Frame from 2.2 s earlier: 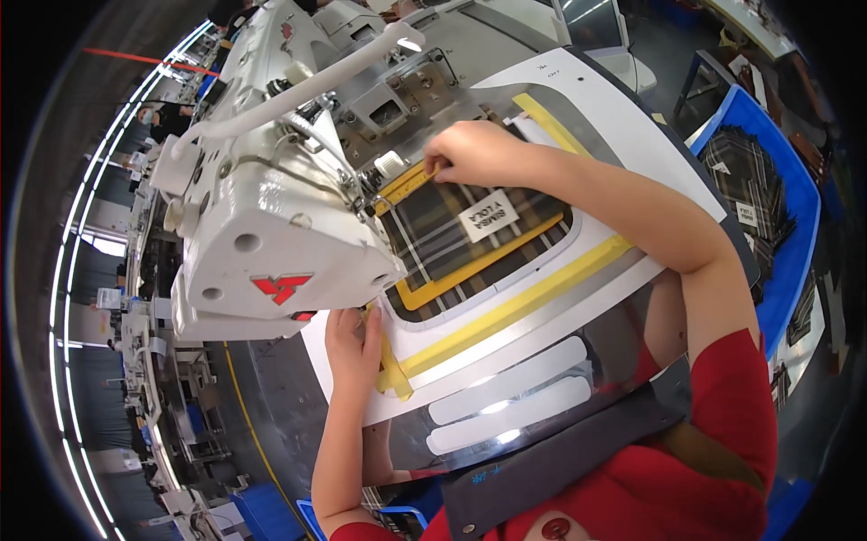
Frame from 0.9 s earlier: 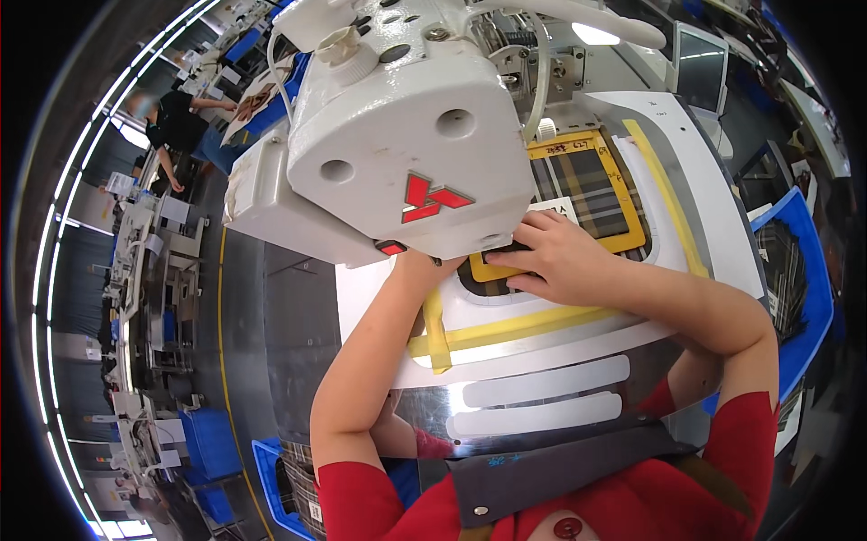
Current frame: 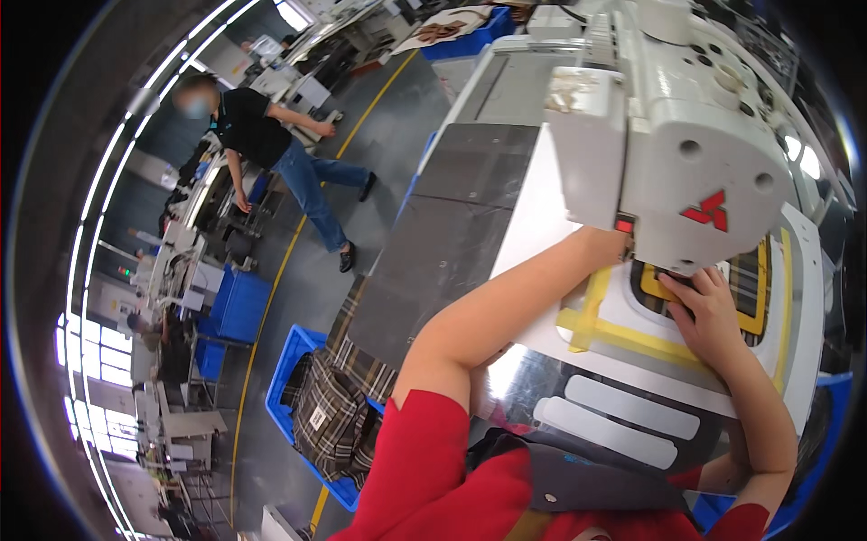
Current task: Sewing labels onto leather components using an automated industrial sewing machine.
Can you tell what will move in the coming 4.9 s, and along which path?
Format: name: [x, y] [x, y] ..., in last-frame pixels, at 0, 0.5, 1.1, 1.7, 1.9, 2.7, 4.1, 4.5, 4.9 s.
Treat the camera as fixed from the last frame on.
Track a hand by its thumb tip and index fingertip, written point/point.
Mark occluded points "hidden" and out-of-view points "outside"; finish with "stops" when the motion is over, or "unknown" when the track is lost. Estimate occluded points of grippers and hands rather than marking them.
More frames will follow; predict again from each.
plaid fabric panel with label: [732, 284] [732, 284] [732, 284] [710, 285] [709, 286] [718, 282] [713, 282] [715, 284] [707, 280]
right hand: [673, 310]/[665, 281] [684, 299]/[677, 276] [674, 292]/[671, 278] [664, 273]/[664, 242] [664, 275]/[663, 244] [735, 301]/[740, 273] [731, 303]/[741, 275] [723, 302]/[732, 273] [716, 305]/[722, 272]

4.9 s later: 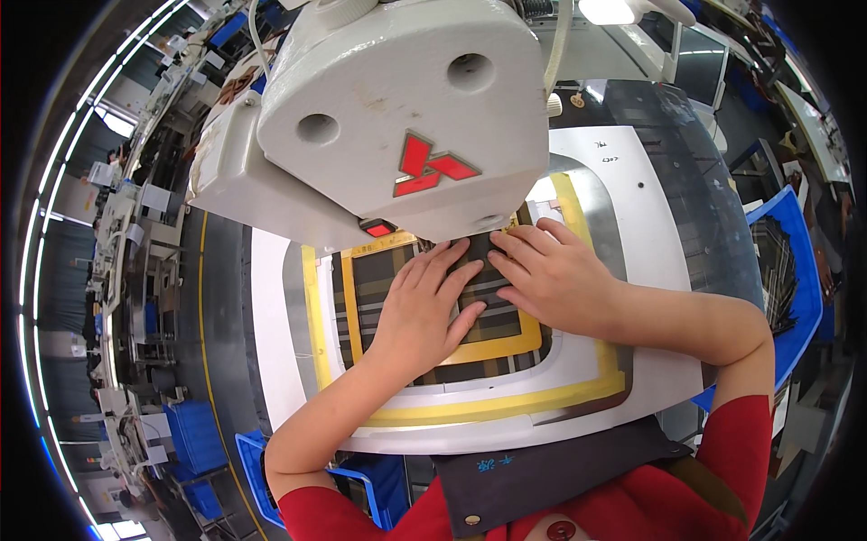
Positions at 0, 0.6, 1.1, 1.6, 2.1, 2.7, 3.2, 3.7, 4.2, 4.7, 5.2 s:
plaid fabric panel with label: [454, 295] [431, 294] [420, 291] [411, 286] [395, 271] [344, 273] [372, 265] [372, 265] [372, 265] [480, 279] [191, 257]
white rounded strip: [459, 441] [459, 441] [459, 441] [459, 441] [459, 441] [459, 441] [459, 441] [474, 411] [407, 433] [433, 445] [431, 442]
white rounded strip: [433, 429] [433, 429] [433, 429] [433, 429] [433, 429] [433, 429] [406, 407] [428, 382] [377, 401] [404, 407] [404, 407]
left hand: [477, 305]/[476, 263] [475, 297]/[473, 257] [472, 346]/[478, 315] [463, 342]/[469, 310] [447, 305]/[449, 273] [426, 285]/[416, 245] [423, 410]/[428, 373] [439, 390]/[464, 384] [396, 446]/[420, 417] [435, 426]/[446, 374] [170, 371]/[164, 360]
right hand: [507, 294]/[497, 256] [528, 350]/[515, 326] [524, 346]/[506, 324] [513, 332]/[496, 310] [492, 293]/[474, 271] [477, 265]/[463, 246] [474, 271]/[464, 248] [482, 253]/[485, 246] [543, 239]/[538, 239] [602, 216]/[605, 207] [460, 442]/[444, 439]

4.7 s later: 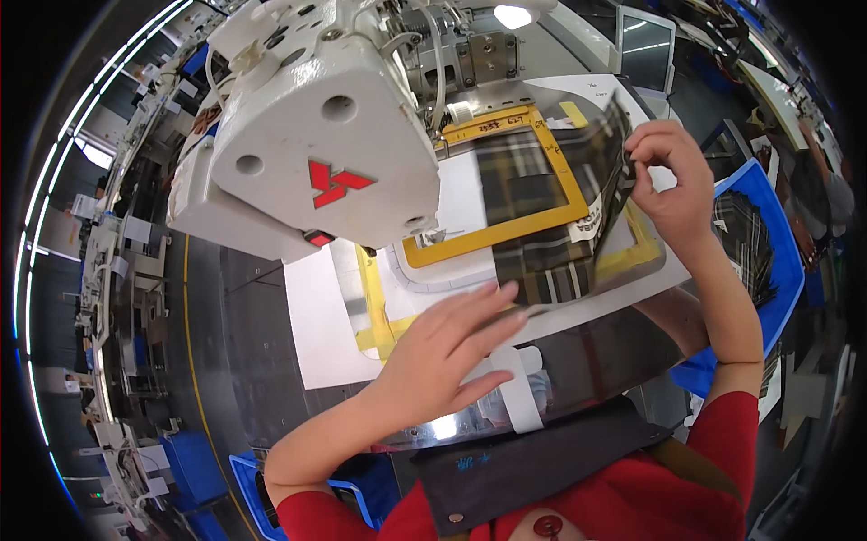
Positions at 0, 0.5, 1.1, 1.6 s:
plaid fabric panel with label: [555, 210] [205, 257] [303, 500] [278, 513]
white rounded strip: [516, 390] [513, 388] [498, 406] [499, 354]
left hand: [508, 376]/[525, 309] [189, 379]/[183, 364] [307, 509]/[292, 507] [490, 385]/[483, 342]
right hand: [623, 167]/[627, 157] [538, 383]/[525, 382] [542, 369]/[529, 370] [521, 353]/[520, 340]

